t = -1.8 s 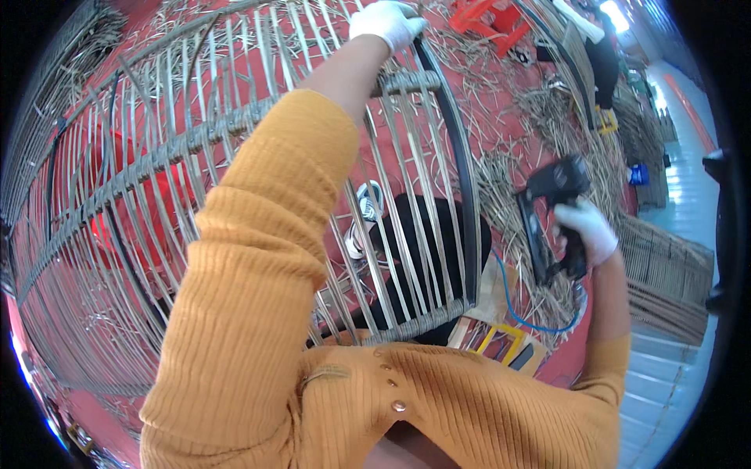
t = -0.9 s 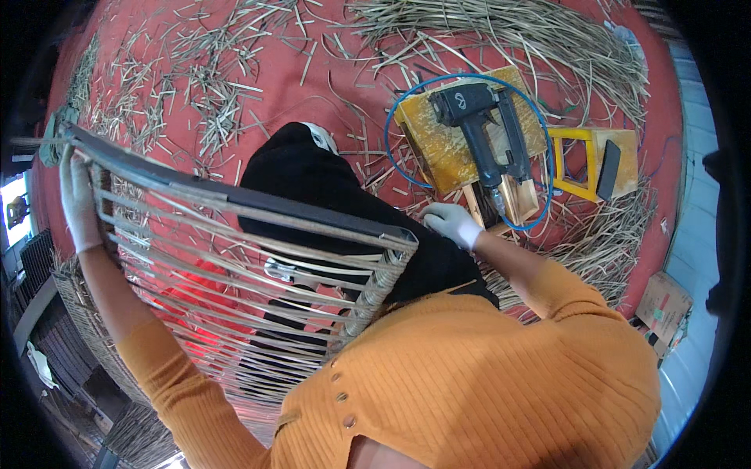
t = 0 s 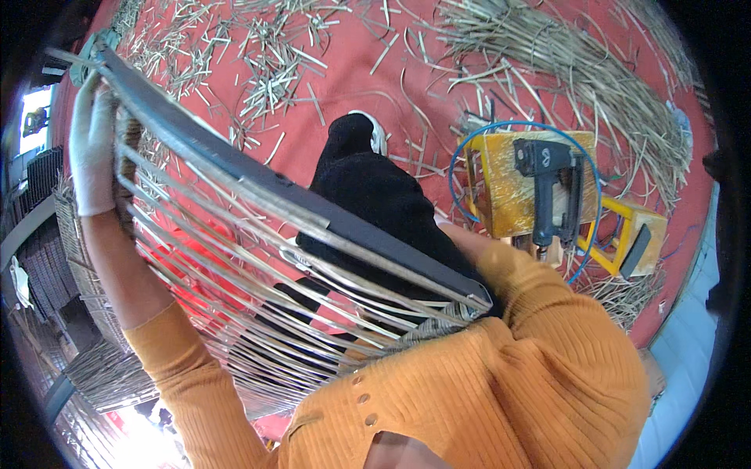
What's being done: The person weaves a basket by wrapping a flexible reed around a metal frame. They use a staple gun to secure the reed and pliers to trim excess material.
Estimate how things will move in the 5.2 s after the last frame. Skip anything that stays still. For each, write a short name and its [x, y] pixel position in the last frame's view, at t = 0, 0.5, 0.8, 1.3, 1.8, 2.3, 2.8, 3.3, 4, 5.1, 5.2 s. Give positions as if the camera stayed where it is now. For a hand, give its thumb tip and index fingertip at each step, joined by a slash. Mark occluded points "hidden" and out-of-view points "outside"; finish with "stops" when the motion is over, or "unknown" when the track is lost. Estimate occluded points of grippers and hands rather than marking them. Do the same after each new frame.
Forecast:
reed-woven metal frame: [252, 281] [150, 286] [144, 301] [142, 302] [193, 221] stops
metal cutting pliers: hidden [522, 63] outside [179, 0] [170, 6] [176, 32] [172, 30] [156, 50] [142, 82] [132, 135] [133, 138]
brown reed offcut: hidden hidden hidden hidden hidden hidden hidden hidden hidden [66, 187] [67, 203]
left hand: [103, 88]/[100, 70] [114, 61]/[113, 54] [102, 67]/[118, 63] [80, 89]/[99, 71] [109, 64]/[123, 56] [113, 95]/[126, 94] [112, 102]/[125, 97] [116, 103]/[144, 105] [119, 136]/[139, 135] [104, 198]/[114, 186] [96, 208]/[105, 195]
right hand: [411, 232]/[420, 231] [517, 117]/[507, 69] outside [195, 7]/outside [198, 3]/outside [225, 17]/[158, 18] [225, 7]/[149, 25] [195, 44]/[147, 33] [168, 79]/[140, 52] [158, 116]/[113, 122] [158, 123]/[119, 115]

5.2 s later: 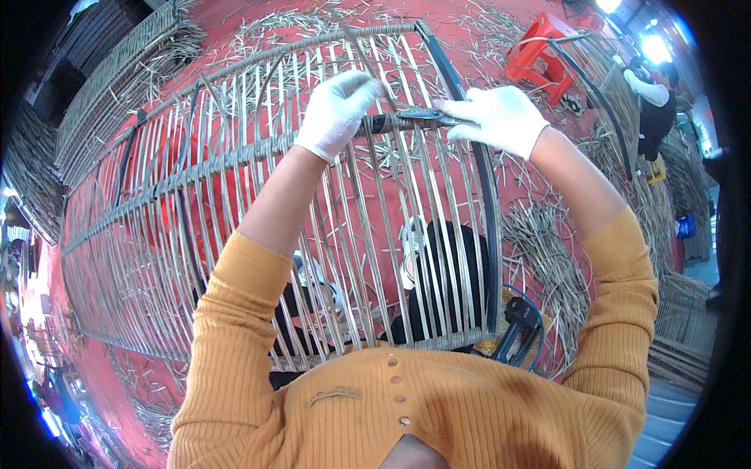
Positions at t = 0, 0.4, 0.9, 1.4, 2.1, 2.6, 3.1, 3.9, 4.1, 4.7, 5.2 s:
metal cutting pliers: [432, 116] [407, 116] [400, 114] [387, 116] [365, 115] [354, 117] [353, 115] [332, 120] [332, 123] [314, 122] [444, 171]
long pale reed offcut: hidden hidden hidden hidden hidden hidden hidden hidden hidden [263, 72] [216, 136]
left hand: [378, 94]/[377, 98] [353, 97]/[351, 103] [346, 100]/[343, 99] [345, 111]/[344, 107] [323, 113]/[322, 119] [308, 112]/[308, 115] [281, 110]/[281, 118] [295, 124]/[296, 123] [294, 124]/[297, 122] [267, 124]/[271, 126] [128, 254]/[118, 254]
right hand: [457, 137]/[441, 100] [430, 131]/[420, 97] [422, 131]/[404, 96] [409, 131]/[388, 96] [388, 127]/[373, 100] [378, 129]/[362, 99] [374, 131]/[362, 100] [358, 132]/[335, 103] [354, 137]/[337, 108] [337, 136]/[327, 105] [435, 185]/[447, 151]

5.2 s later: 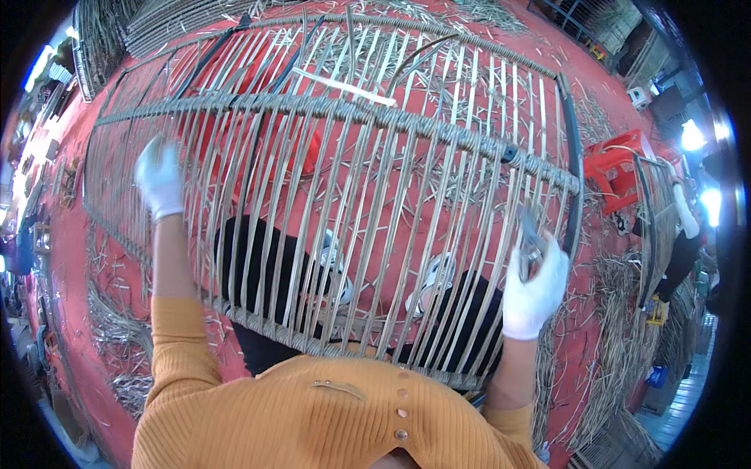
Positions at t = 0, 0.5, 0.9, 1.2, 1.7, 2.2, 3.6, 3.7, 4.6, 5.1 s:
reed-woven metal frame: [282, 106] [265, 83] [313, 109] [340, 123] [335, 152] stops
metal cutting pliers: [530, 237] [617, 298] [574, 262] [575, 277] [592, 310] [490, 182] [465, 164] [464, 165] [447, 160] [435, 161]
long pale reed offcut: [344, 87] [365, 83] [402, 102] [440, 124] [419, 146] hidden hidden hidden hidden hidden
left hand: [175, 147]/[163, 142] [126, 241]/[137, 236] [124, 274]/[138, 266] [183, 299]/[198, 293] [182, 277]/[187, 283] [466, 140]/[458, 140] [439, 150]/[436, 146] [435, 149]/[433, 143] [397, 139]/[390, 133] [399, 131]/[399, 133]
right hand: [517, 244]/[542, 223] [596, 289]/[599, 295] [558, 272]/[562, 271] [562, 282]/[568, 281] [579, 307]/[592, 306] [497, 205]/[505, 170] [473, 187]/[473, 147] [472, 187]/[473, 149] [455, 181]/[457, 144] [448, 181]/[445, 143]

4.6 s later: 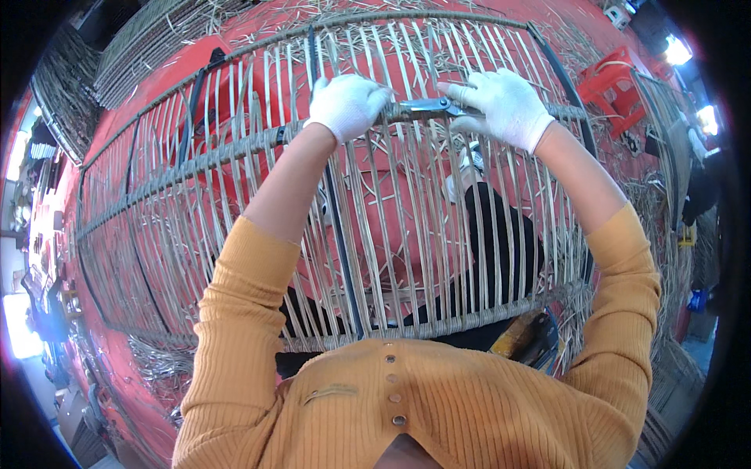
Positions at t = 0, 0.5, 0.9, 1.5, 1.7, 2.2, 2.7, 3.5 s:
metal cutting pliers: [440, 107] [428, 111] [413, 105] [400, 104] [399, 108] [379, 104] [372, 108] [352, 110]
left hand: [382, 99]/[374, 95] [381, 89]/[382, 91] [380, 93]/[374, 93] [361, 102]/[358, 96] [353, 93]/[349, 88] [343, 105]/[340, 100] [329, 104]/[322, 109] [312, 104]/[311, 106]
right hand: [455, 126]/[446, 87] [447, 128]/[433, 90] [432, 125]/[413, 84] [419, 125]/[404, 85] [414, 126]/[401, 87] [399, 122]/[380, 86] [395, 125]/[373, 87] [371, 129]/[349, 89]

